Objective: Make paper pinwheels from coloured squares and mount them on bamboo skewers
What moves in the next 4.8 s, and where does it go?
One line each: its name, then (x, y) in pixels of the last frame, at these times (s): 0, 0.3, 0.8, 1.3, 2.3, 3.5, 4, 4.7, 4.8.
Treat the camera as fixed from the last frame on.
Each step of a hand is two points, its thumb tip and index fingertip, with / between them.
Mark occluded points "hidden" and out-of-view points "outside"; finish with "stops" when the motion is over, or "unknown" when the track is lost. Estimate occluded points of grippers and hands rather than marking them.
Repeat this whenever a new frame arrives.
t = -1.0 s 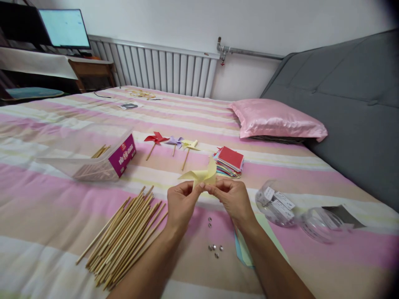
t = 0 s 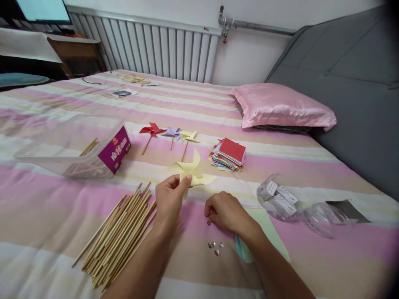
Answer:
yellow folded paper pinwheel: (190, 174) (190, 172) (190, 173) (198, 175) (203, 177) (204, 178) (207, 182) stops
left hand: (191, 176)/(190, 183) (192, 175)/(191, 182) (192, 175)/(191, 180) (200, 179)/(199, 185) (205, 182)/(204, 188) (203, 184)/(204, 189) (203, 185)/(205, 189) stops
right hand: (216, 216)/(208, 219) (215, 215)/(208, 217) (223, 204)/(215, 208) (213, 184)/(213, 181) (206, 185)/(204, 182) (207, 184)/(218, 176) (208, 186)/(207, 186) (207, 185)/(210, 193) (208, 185)/(211, 194)

